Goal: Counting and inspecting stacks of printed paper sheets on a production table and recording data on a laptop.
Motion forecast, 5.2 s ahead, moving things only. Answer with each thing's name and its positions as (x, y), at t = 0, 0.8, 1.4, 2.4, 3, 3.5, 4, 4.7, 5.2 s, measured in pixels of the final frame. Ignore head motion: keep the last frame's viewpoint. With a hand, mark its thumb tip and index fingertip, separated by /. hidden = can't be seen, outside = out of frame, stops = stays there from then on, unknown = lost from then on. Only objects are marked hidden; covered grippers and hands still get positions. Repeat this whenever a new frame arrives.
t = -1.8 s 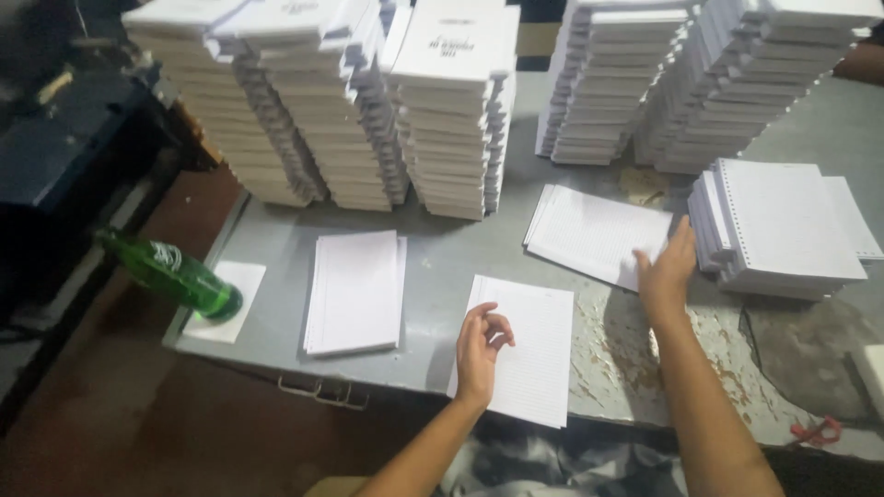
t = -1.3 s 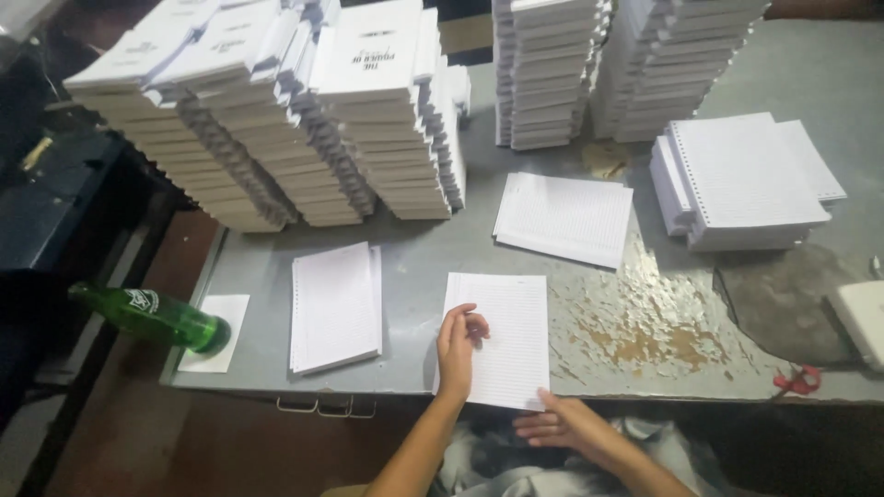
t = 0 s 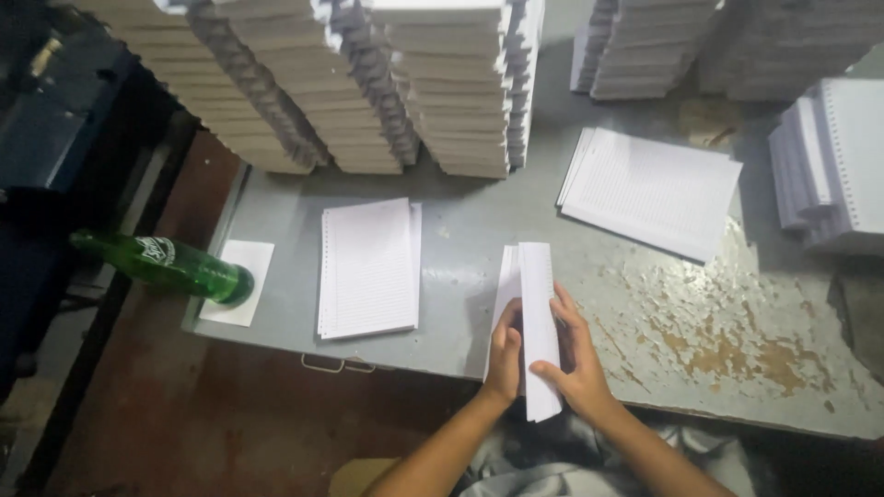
batch of lined paper sheets: (536, 329) (536, 290) (532, 292) stops
left hand: (513, 333)/(539, 307) (536, 320)/(547, 300) (540, 324)/(543, 297) (523, 319)/(501, 278) (542, 324)/(543, 290) (525, 321)/(530, 287) (541, 324)/(539, 287) (542, 322)/(539, 281) (548, 324)/(541, 282)
right hand: (533, 364)/(549, 303) (550, 361)/(563, 300) stops

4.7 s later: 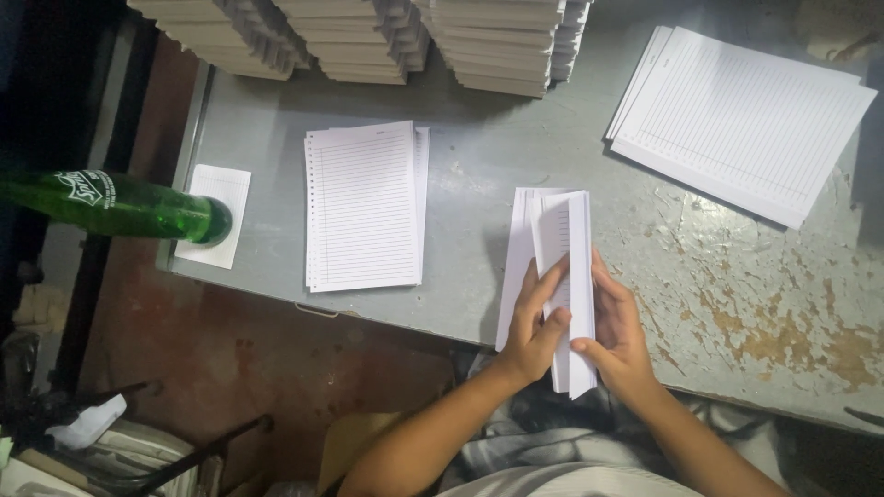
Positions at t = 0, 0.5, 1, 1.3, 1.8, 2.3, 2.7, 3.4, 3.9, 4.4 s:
batch of lined paper sheets: (562, 291) (565, 292) (564, 291) (563, 292) (564, 293) (568, 287) (572, 288) (601, 274) stops
left hand: (571, 304)/(572, 247) (580, 308)/(574, 247) (583, 307)/(574, 245) (586, 312)/(574, 247) (584, 310)/(576, 248) (579, 299)/(576, 252) (583, 317)/(577, 262) (592, 355)/(601, 278) (601, 361)/(609, 274) (596, 349)/(610, 275)
right hand: (563, 340)/(591, 268) (569, 340)/(590, 268) (574, 337)/(594, 264) (573, 337)/(593, 266) (578, 339)/(596, 268) (579, 333)/(597, 264) (575, 328)/(596, 262) (600, 305)/(635, 250) stops

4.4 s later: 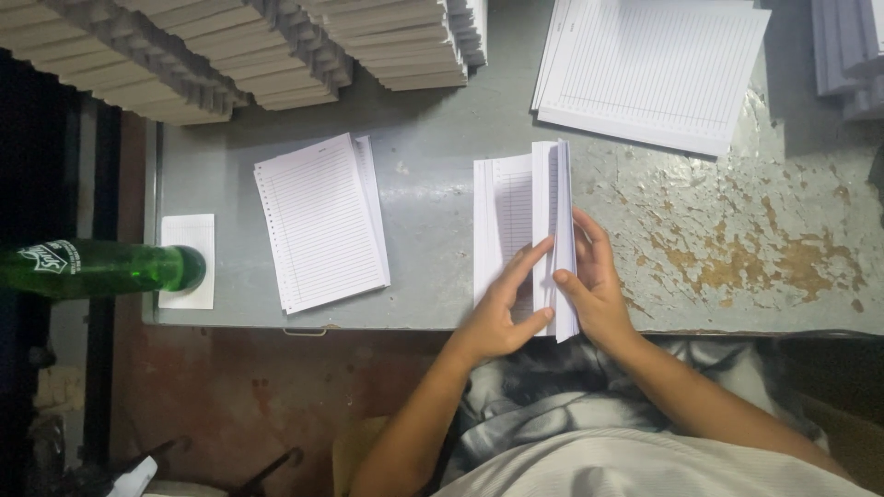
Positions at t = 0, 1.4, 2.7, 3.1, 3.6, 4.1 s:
batch of lined paper sheets: (548, 239) (547, 236) (549, 232) (539, 239) (524, 251) (520, 247)
left hand: (556, 313)/(552, 240) (570, 335)/(558, 262) (574, 322)/(567, 252) (548, 286)/(543, 226) (539, 286)/(542, 250) (554, 301)/(542, 250)
right hand: (549, 269)/(573, 209) (559, 263)/(577, 205) (582, 264)/(584, 207) (556, 275)/(568, 210) (529, 303)/(554, 220) (535, 311)/(553, 222)

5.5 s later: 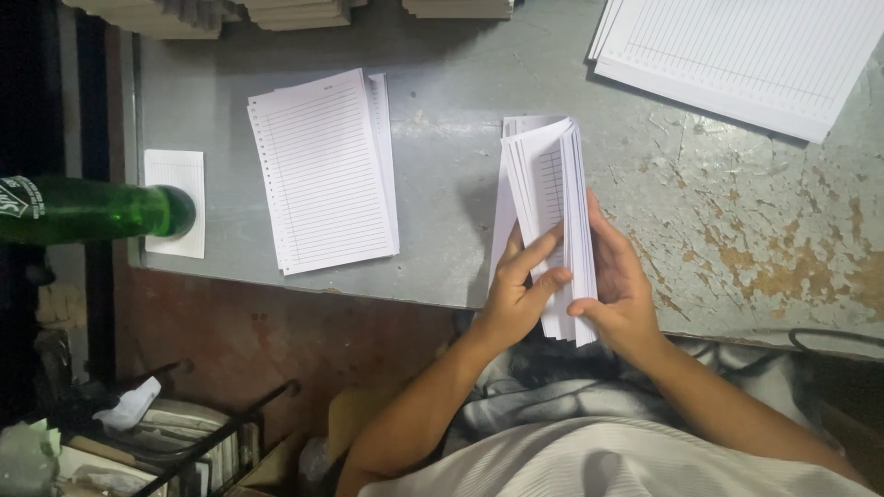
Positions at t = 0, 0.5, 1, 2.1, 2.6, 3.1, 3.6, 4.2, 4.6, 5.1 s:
batch of lined paper sheets: (544, 228) (541, 228) (542, 226) (542, 227) (543, 227) (538, 228) (541, 222) (567, 229) (597, 277) (741, 57)
left hand: (573, 272)/(567, 219) (553, 262)/(560, 222) (578, 274)/(567, 220) (584, 281)/(565, 216) (584, 278)/(565, 212) (571, 260)/(566, 232) (539, 240)/(535, 247) (505, 261)/(524, 242) (528, 278)/(527, 238) (579, 283)/(568, 213)
right hand: (560, 311)/(587, 208) (557, 314)/(583, 211) (561, 314)/(583, 211) (569, 315)/(584, 209) (572, 315)/(585, 206) (584, 308)/(595, 203) (620, 265)/(687, 203) (592, 277)/(592, 249) (674, 316)/(673, 264) (872, 124)/outside

